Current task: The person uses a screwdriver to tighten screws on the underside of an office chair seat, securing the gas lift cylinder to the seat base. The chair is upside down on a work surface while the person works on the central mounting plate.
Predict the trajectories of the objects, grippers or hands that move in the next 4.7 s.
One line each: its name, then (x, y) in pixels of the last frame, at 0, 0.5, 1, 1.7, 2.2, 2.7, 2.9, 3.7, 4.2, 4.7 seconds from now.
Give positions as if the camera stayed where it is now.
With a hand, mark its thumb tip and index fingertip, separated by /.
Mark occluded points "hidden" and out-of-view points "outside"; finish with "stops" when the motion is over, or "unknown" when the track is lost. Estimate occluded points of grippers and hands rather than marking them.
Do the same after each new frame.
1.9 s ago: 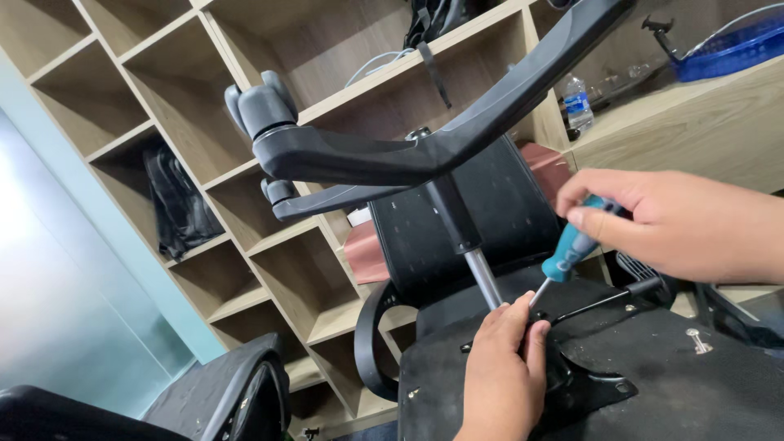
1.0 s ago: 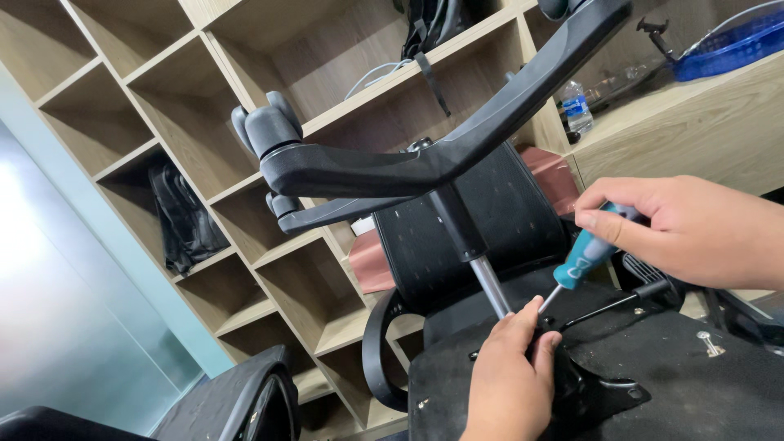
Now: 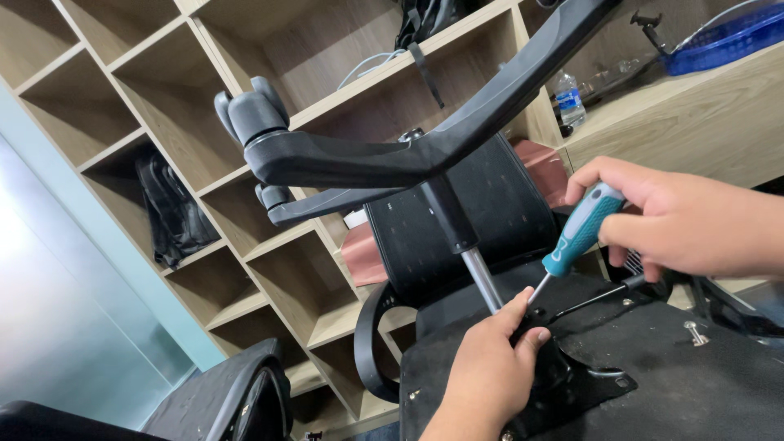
right hand: (599, 228)/(575, 207) (591, 232)/(580, 217) (586, 207)/(584, 210) (567, 210)/(574, 218) (580, 215)/(572, 216) (592, 226)/(577, 207) (584, 217)/(575, 217) (590, 223)/(577, 218) (582, 215)/(578, 223) (576, 222)/(574, 230)

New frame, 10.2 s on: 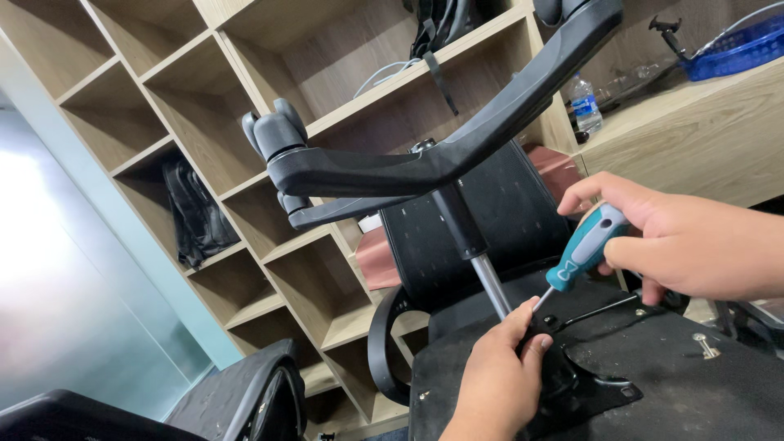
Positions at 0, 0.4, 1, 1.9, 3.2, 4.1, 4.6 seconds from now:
right hand: (605, 245)/(576, 224) (606, 244)/(580, 223) (590, 235)/(588, 233) (591, 228)/(589, 230) (592, 237)/(579, 224) stops

